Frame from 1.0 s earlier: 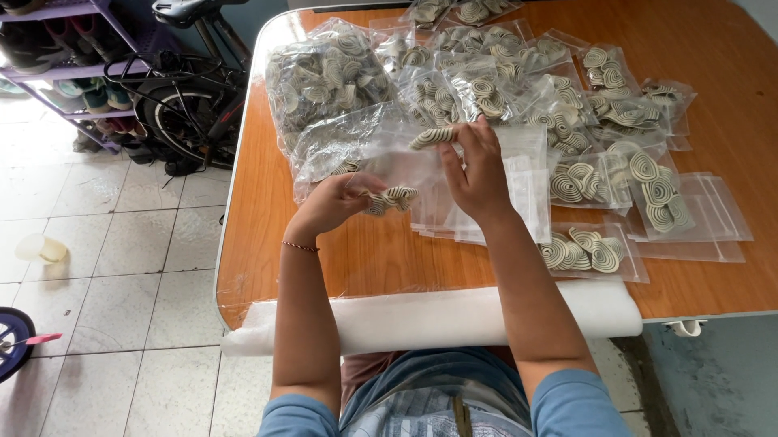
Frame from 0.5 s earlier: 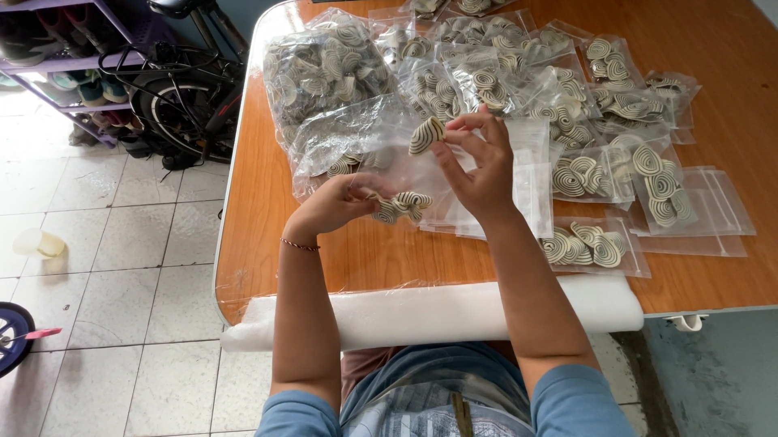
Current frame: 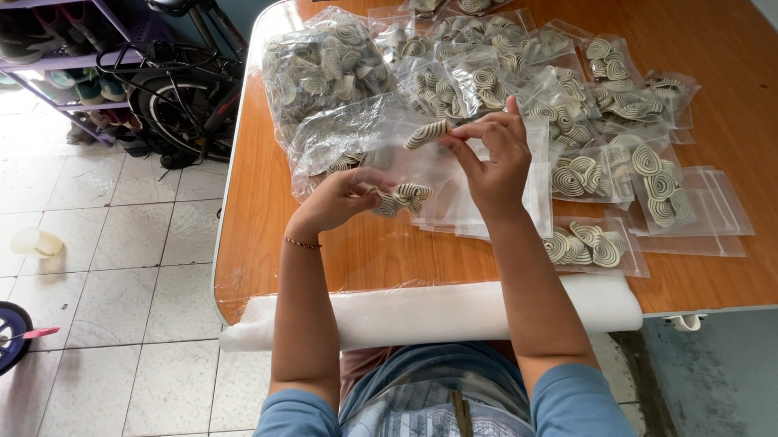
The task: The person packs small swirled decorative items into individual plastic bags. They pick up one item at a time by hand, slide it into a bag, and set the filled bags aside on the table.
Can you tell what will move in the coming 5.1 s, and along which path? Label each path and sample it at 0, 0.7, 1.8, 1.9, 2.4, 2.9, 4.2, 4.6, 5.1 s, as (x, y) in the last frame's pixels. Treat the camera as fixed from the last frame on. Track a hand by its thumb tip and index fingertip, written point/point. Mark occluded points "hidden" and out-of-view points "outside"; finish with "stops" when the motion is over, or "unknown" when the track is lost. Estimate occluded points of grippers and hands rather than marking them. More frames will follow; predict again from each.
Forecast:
clear zip bag with swirled pieces: (406, 168) (381, 119) (390, 130) (391, 130) (312, 115) (311, 117) (379, 180) (397, 183) (398, 182)
striped swirl piece: (427, 134) (410, 131) hidden hidden hidden hidden hidden hidden hidden
striped swirl piece: hidden hidden hidden hidden (378, 157) (380, 158) (419, 165) (455, 122) (431, 134)
left hand: (381, 203)/(392, 189) (386, 177)/(394, 154) (392, 163)/(396, 132) (385, 156)/(392, 135) (302, 135)/(302, 119) (297, 134)/(304, 120) (361, 169)/(372, 149) (368, 181)/(383, 164) (374, 184)/(388, 167)
right hand: (439, 137)/(455, 127) (459, 130)/(473, 102) (422, 149)/(427, 135) (419, 148)/(424, 134) (407, 156)/(401, 149) (365, 200)/(372, 173) (419, 175)/(420, 159) (465, 133)/(462, 113) (441, 142)/(442, 123)

